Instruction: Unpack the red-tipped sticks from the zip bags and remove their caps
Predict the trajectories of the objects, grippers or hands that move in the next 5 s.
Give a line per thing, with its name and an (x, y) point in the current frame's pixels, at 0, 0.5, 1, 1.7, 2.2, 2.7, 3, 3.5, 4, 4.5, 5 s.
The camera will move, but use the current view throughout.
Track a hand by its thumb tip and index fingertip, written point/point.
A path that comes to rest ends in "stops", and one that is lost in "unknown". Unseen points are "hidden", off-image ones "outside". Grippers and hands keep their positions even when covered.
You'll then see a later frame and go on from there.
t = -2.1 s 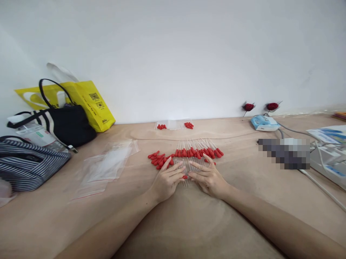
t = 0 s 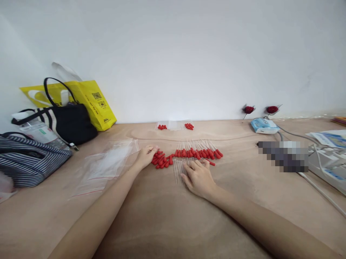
red rubber cap: (179, 153) (179, 153) (179, 153) (179, 172) (183, 175) (185, 176) (184, 178) (179, 178) (162, 149) (163, 153) hidden
clear glass dropper tube: hidden hidden (179, 145) (187, 171) (189, 174) (191, 175) (190, 178) (196, 171) (196, 164) (188, 168) hidden
left hand: (158, 147)/(160, 151) (174, 150)/(171, 150) (178, 147)/(175, 149) (179, 174)/(176, 176) (182, 177)/(186, 174) (184, 177)/(186, 176) (182, 178)/(185, 179) (175, 177)/(179, 177) (162, 151)/(162, 148) (165, 149)/(162, 151) (179, 152)/(174, 153)
right hand: (183, 174)/(185, 171) (207, 168)/(204, 167) (210, 167)/(207, 168) (192, 174)/(187, 170) (196, 174)/(189, 175) (195, 176)/(187, 176) (194, 178)/(187, 178) (201, 173)/(195, 170) (195, 163)/(192, 164) (190, 169)/(189, 171) (187, 170)/(189, 171)

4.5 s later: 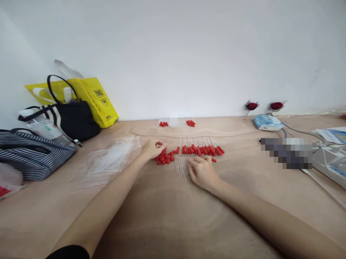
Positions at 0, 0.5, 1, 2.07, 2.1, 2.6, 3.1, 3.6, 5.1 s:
red rubber cap: (178, 150) (176, 148) (173, 146) (184, 170) (184, 170) (185, 172) (184, 173) (177, 166) hidden
clear glass dropper tube: (180, 142) (180, 142) (180, 143) (190, 170) (190, 170) (190, 172) (190, 172) (194, 167) hidden
left hand: (166, 145)/(163, 147) (180, 148)/(175, 150) (172, 148)/(172, 149) (183, 172)/(186, 170) (183, 172)/(186, 171) (181, 172)/(186, 173) (180, 172)/(186, 173) (174, 167)/(177, 164) (186, 145)/(181, 150)
right hand: (191, 165)/(190, 167) (187, 166)/(189, 167) (208, 163)/(208, 150) (195, 171)/(186, 170) (196, 172)/(186, 170) (196, 172)/(187, 172) (197, 172)/(187, 172) (201, 169)/(194, 165) (213, 159)/(209, 157)

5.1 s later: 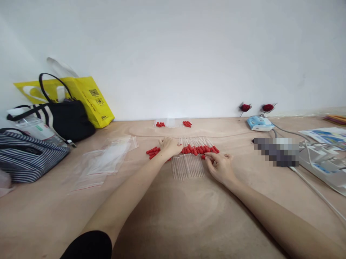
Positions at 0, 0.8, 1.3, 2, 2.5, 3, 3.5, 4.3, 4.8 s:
red rubber cap: (179, 145) (177, 168) (180, 169) (176, 169) (153, 151) (149, 152) (144, 150) hidden hidden
clear glass dropper tube: hidden (185, 168) (185, 169) (188, 167) (195, 156) (192, 161) (191, 166) hidden hidden
red rubber cap: hidden (175, 150) (175, 150) (175, 150) (175, 150) (175, 150) (175, 150) (176, 160) (177, 167)
clear glass dropper tube: hidden (176, 142) (176, 142) (176, 142) (176, 142) (176, 142) (176, 142) (182, 155) (187, 165)
left hand: (182, 145)/(177, 150) (174, 169)/(176, 168) (180, 170)/(183, 169) (172, 168)/(179, 169) (154, 152)/(156, 145) (155, 152)/(154, 152) (149, 148)/(150, 149) (177, 141)/(173, 143) (175, 169)/(174, 170)
right hand: (208, 158)/(205, 156) (188, 168)/(183, 165) (189, 169)/(182, 168) (195, 170)/(187, 170) (201, 163)/(195, 157) (195, 164)/(190, 161) (191, 167)/(190, 161) (201, 160)/(200, 164) (191, 169)/(188, 160)

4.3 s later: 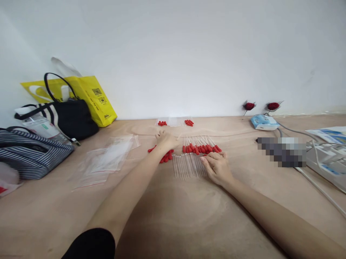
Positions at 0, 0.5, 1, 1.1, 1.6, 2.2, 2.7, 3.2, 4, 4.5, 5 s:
red rubber cap: (178, 159) (179, 166) (182, 168) (183, 169) (182, 173) (174, 162) (155, 151) (152, 150) hidden hidden hidden
clear glass dropper tube: (184, 154) (188, 164) (188, 167) (188, 169) (188, 174) (195, 154) (200, 159) (195, 164) hidden hidden hidden
red rubber cap: (184, 149) (184, 149) (184, 149) (184, 149) (184, 149) (184, 149) (184, 149) (184, 149) (181, 161) (179, 169) (182, 170)
clear glass dropper tube: hidden (182, 141) (182, 141) (182, 141) (182, 141) (182, 141) (182, 141) (182, 141) (185, 157) (187, 169) (188, 170)
left hand: (178, 140)/(175, 142) (177, 168)/(176, 169) (181, 170)/(186, 165) (182, 172)/(187, 167) (181, 174)/(184, 175) (171, 165)/(177, 158) (159, 151)/(159, 150) (158, 146)/(158, 146) (182, 142)/(178, 143) (179, 169)/(179, 169) (183, 171)/(187, 168)
right hand: (203, 159)/(202, 163) (193, 168)/(190, 159) (192, 169)/(186, 167) (190, 170)/(184, 167) (191, 173)/(186, 173) (204, 161)/(197, 155) (202, 161)/(198, 158) (196, 165)/(194, 161) (205, 159)/(202, 160) (193, 171)/(189, 164) (191, 171)/(187, 168)

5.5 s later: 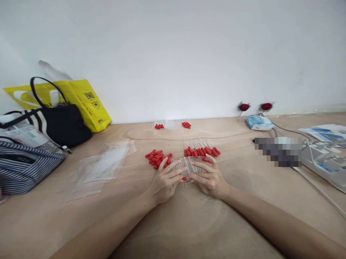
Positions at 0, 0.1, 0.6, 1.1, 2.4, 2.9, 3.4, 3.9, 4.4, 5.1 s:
red rubber cap: (184, 178) (183, 178) (162, 156) (149, 155) hidden hidden hidden hidden hidden hidden
clear glass dropper tube: (190, 178) (190, 178) (201, 159) (197, 161) hidden hidden hidden hidden hidden hidden
red rubber cap: hidden hidden (186, 153) (186, 153) hidden (177, 169) (179, 175) (182, 176) (183, 179) (159, 156)
clear glass dropper tube: hidden hidden hidden hidden hidden (189, 164) (188, 174) (188, 175) (189, 178) (202, 157)
left hand: (182, 179)/(185, 181) (178, 177)/(182, 180) (162, 165)/(167, 155) (153, 155)/(150, 154) (198, 154)/(192, 155) (173, 171)/(172, 171) (178, 177)/(178, 171) (181, 177)/(184, 176) (180, 179)/(184, 180) (159, 163)/(163, 155)
right hand: (193, 180)/(188, 179) (196, 178)/(190, 178) (206, 164)/(200, 160) (202, 165)/(196, 162) (210, 159)/(208, 160) (200, 170)/(198, 157) (189, 175)/(186, 173) (190, 177)/(182, 176) (191, 179)/(185, 179) (207, 161)/(199, 155)

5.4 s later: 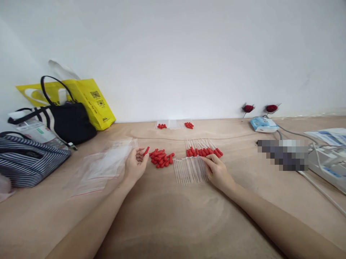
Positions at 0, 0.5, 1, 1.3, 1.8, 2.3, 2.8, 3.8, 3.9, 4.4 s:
clear glass dropper tube: (203, 160) (201, 167) (198, 171) hidden hidden hidden hidden hidden hidden hidden
red rubber cap: hidden (188, 153) (188, 153) (189, 152) (183, 151) (177, 174) (182, 177) (167, 164) (158, 154) (149, 151)
clear glass dropper tube: hidden hidden hidden hidden (186, 142) (189, 174) (189, 176) (199, 158) (201, 155) (205, 161)
left hand: (148, 154)/(145, 149) (148, 152)/(146, 157) (158, 154)/(156, 155) (192, 155)/(187, 155) (183, 151)/(181, 154) (173, 176)/(173, 175) (182, 182)/(185, 173) (164, 167)/(169, 161) (157, 161)/(161, 154) (150, 153)/(147, 151)
right hand: (206, 163)/(198, 159) (202, 168)/(198, 168) (198, 171)/(197, 171) (207, 164)/(203, 165) (207, 164)/(204, 165) (194, 177)/(190, 164) (192, 177)/(186, 174) (204, 166)/(197, 158) (208, 164)/(201, 154) (208, 164)/(203, 161)

